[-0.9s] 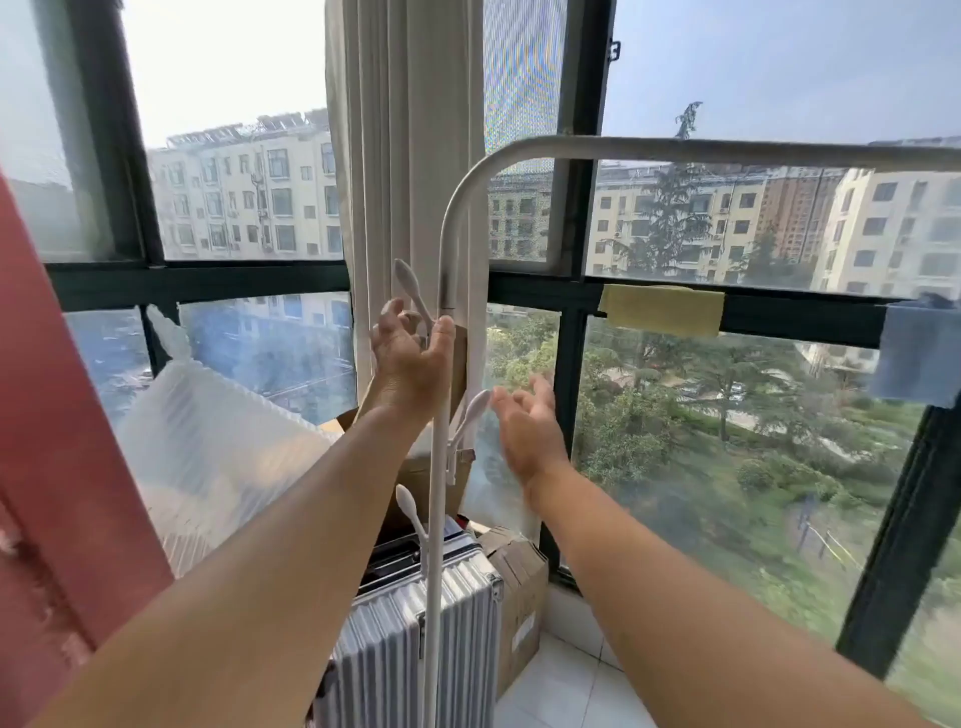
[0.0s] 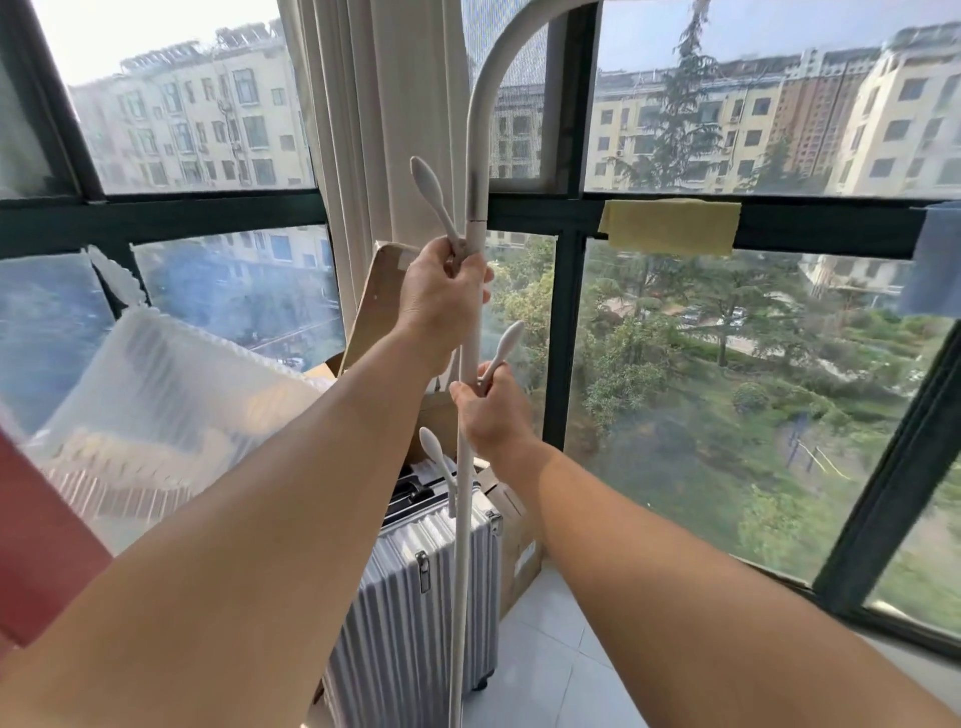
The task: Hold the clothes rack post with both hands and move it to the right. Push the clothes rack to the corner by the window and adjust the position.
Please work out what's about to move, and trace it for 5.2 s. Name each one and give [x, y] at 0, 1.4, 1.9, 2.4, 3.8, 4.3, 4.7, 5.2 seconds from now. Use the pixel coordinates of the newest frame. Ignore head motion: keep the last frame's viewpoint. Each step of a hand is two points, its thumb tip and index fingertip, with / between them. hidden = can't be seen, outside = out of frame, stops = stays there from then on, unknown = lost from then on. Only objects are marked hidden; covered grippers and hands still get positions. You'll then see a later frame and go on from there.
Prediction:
white metal clothes rack: [470, 363] [786, 366] [941, 369] outside outside outside outside outside
left hand: [477, 245]/[480, 241] [831, 257]/[841, 257] outside outside outside outside outside unknown
right hand: [455, 380]/[467, 377] [754, 387]/[764, 384] [895, 398]/[909, 392] [949, 394]/outside outside outside outside outside

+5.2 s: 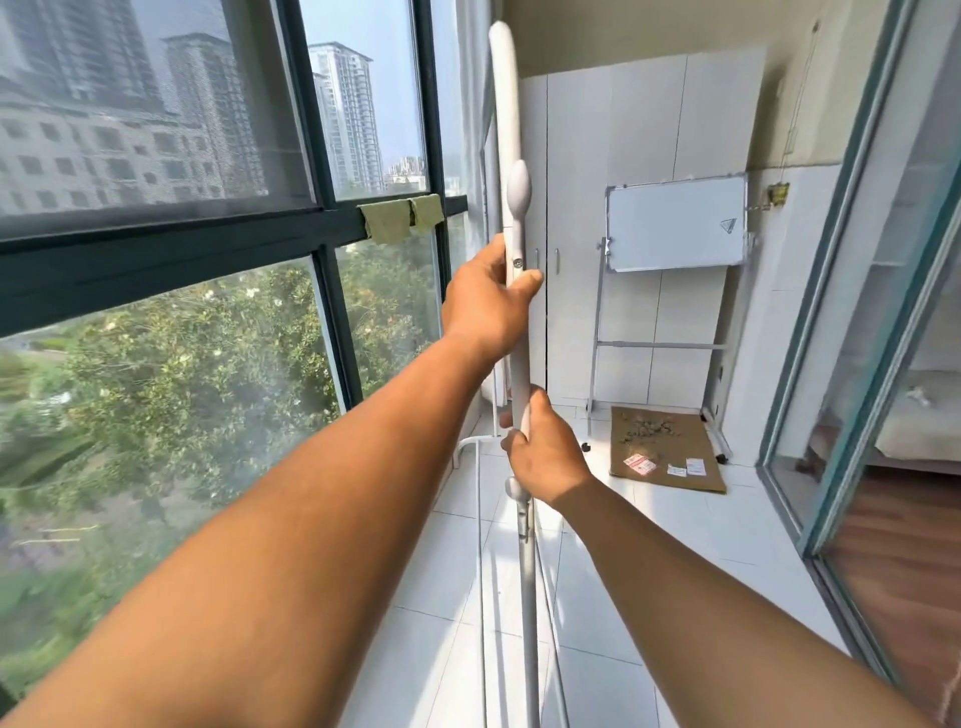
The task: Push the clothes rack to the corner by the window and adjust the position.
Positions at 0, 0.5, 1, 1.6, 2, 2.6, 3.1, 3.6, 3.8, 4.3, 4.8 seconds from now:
white metal clothes rack: [520, 383] [533, 337] [537, 316] [520, 297] [513, 284] [513, 272] [505, 276] [489, 279] [463, 278] [405, 280] [390, 281]
left hand: [533, 273]/[532, 252] [543, 251]/[536, 239] [549, 241]/[545, 231] [529, 230]/[527, 226] [522, 224]/[516, 223] [520, 219]/[515, 223] [513, 225]/[507, 214] [493, 231]/[488, 211] [464, 231]/[463, 216] [404, 233]/[397, 213] [386, 234]/[380, 215]
right hand: [516, 428]/[511, 413] [527, 380]/[517, 355] [535, 358]/[526, 340] [525, 331]/[513, 314] [516, 318]/[507, 301] [514, 298]/[508, 280] [503, 301]/[499, 288] [485, 305]/[482, 300] [461, 305]/[460, 305] [409, 304]/[401, 304] [392, 304]/[389, 301]

